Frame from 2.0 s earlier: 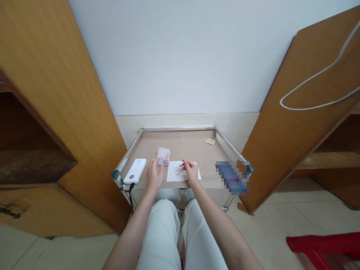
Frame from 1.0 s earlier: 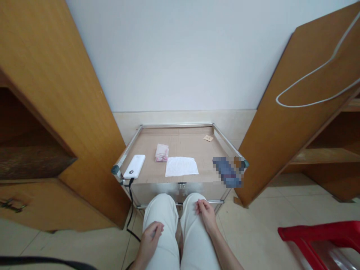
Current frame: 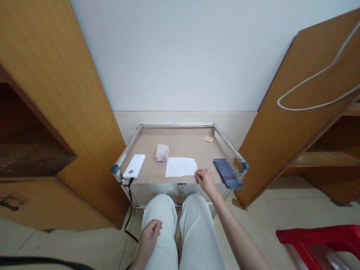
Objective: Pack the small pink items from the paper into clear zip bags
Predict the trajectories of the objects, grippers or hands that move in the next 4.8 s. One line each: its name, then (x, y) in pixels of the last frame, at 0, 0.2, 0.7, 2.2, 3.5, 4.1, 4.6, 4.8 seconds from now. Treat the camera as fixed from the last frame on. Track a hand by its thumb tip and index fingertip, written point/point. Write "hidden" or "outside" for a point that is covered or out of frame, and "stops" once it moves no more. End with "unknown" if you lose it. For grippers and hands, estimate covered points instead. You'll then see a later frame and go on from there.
small clear zip bag: (163, 151) (163, 151) (163, 151) (163, 141) (168, 161) (172, 163) stops
left hand: (161, 222)/(163, 225) (161, 222)/(163, 226) (161, 214)/(163, 219) (159, 139)/(160, 137) (160, 157)/(158, 155) (174, 162)/(173, 164) stops
right hand: (196, 174)/(194, 174) (197, 175)/(195, 175) (198, 169)/(196, 169) (197, 162)/(195, 163) (177, 161)/(177, 162) (178, 163)/(175, 164) (175, 164)/(173, 164) (174, 164)/(174, 165)

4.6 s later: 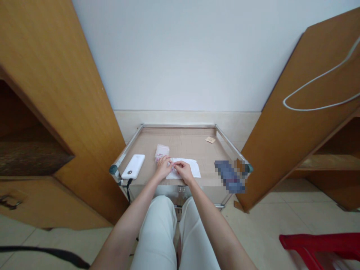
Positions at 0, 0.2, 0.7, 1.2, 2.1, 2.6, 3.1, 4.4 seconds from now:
left hand: (172, 163)/(173, 165) (172, 164)/(173, 166) (172, 165)/(172, 167) (173, 165)/(172, 167) (166, 160)/(167, 162) (158, 163)/(157, 162) (170, 166)/(171, 159) (166, 162)/(165, 156)
right hand: (175, 165)/(173, 165) (174, 165)/(174, 166) (176, 165)/(176, 167) (175, 167)/(176, 167) (171, 167)/(171, 163) (173, 160)/(172, 160) stops

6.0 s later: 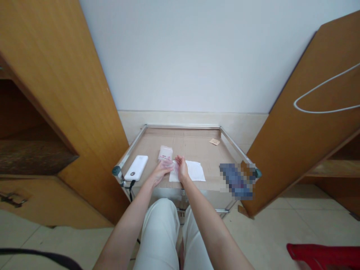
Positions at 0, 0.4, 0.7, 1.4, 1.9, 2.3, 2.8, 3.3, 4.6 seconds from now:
small clear zip bag: (171, 165) (171, 164) (172, 163) (172, 163) (172, 164) (171, 164) (170, 161) (175, 160) (177, 169)
left hand: (173, 169)/(172, 162) (175, 169)/(171, 162) (176, 170)/(171, 157) (176, 168)/(171, 157) (173, 167)/(170, 157) (173, 166)/(169, 158) (171, 163)/(166, 153) (169, 160)/(169, 154) (174, 164)/(172, 163)
right hand: (183, 157)/(177, 156) (182, 157)/(177, 157) (183, 157)/(177, 157) (183, 157)/(177, 157) (183, 157)/(177, 157) (183, 156)/(178, 156) (177, 158)/(178, 160) (181, 159)/(182, 160) (184, 163)/(183, 163)

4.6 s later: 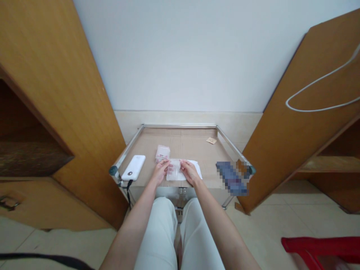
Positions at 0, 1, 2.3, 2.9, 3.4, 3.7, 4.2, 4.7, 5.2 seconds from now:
small clear zip bag: (174, 168) (175, 171) (175, 175) (175, 175) (175, 174) (174, 171) (176, 164) stops
left hand: (171, 163)/(169, 163) (172, 165)/(171, 166) (175, 168)/(173, 170) (173, 166)/(172, 167) (172, 164)/(172, 165) (170, 162)/(171, 163) (176, 167)/(176, 169) (173, 164)/(175, 168) (169, 164)/(174, 166)
right hand: (180, 162)/(180, 162) (179, 164)/(181, 169) (176, 169)/(176, 170) (177, 165)/(178, 170) (179, 164)/(178, 169) (179, 163)/(177, 166) (185, 159)/(182, 161) stops

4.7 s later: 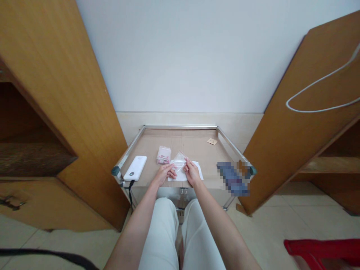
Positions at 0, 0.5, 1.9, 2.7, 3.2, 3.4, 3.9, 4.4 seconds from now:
small clear zip bag: (179, 162) (179, 163) (176, 159) (199, 155) stops
left hand: (174, 165)/(176, 168) (171, 164)/(175, 166) (172, 162)/(170, 163) (171, 162)/(171, 165) (173, 164)/(173, 169) stops
right hand: (187, 159)/(184, 160) (188, 159)/(186, 161) (182, 162)/(180, 159) (200, 155)/(202, 153) (203, 158)/(201, 154) (200, 160)/(198, 157) (201, 160)/(199, 157) (193, 162)/(190, 159)

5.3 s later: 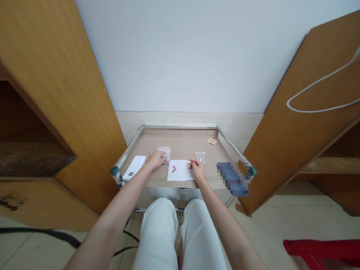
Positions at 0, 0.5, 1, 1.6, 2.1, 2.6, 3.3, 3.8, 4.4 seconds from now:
small clear zip bag: (164, 154) (162, 152) (166, 151) (171, 163) (169, 164) (168, 164) stops
left hand: (165, 158)/(167, 154) (162, 150)/(164, 150) (160, 149)/(161, 147) (166, 163)/(166, 157) (164, 166)/(162, 156) (164, 167)/(161, 160) (164, 165)/(165, 163) (165, 165)/(165, 163) (167, 166)/(168, 164)
right hand: (192, 162)/(189, 161) (192, 163)/(189, 161) (192, 163)/(189, 161) (192, 163)/(189, 161) (188, 162)/(185, 160) (175, 162)/(174, 167) (167, 164)/(167, 169) stops

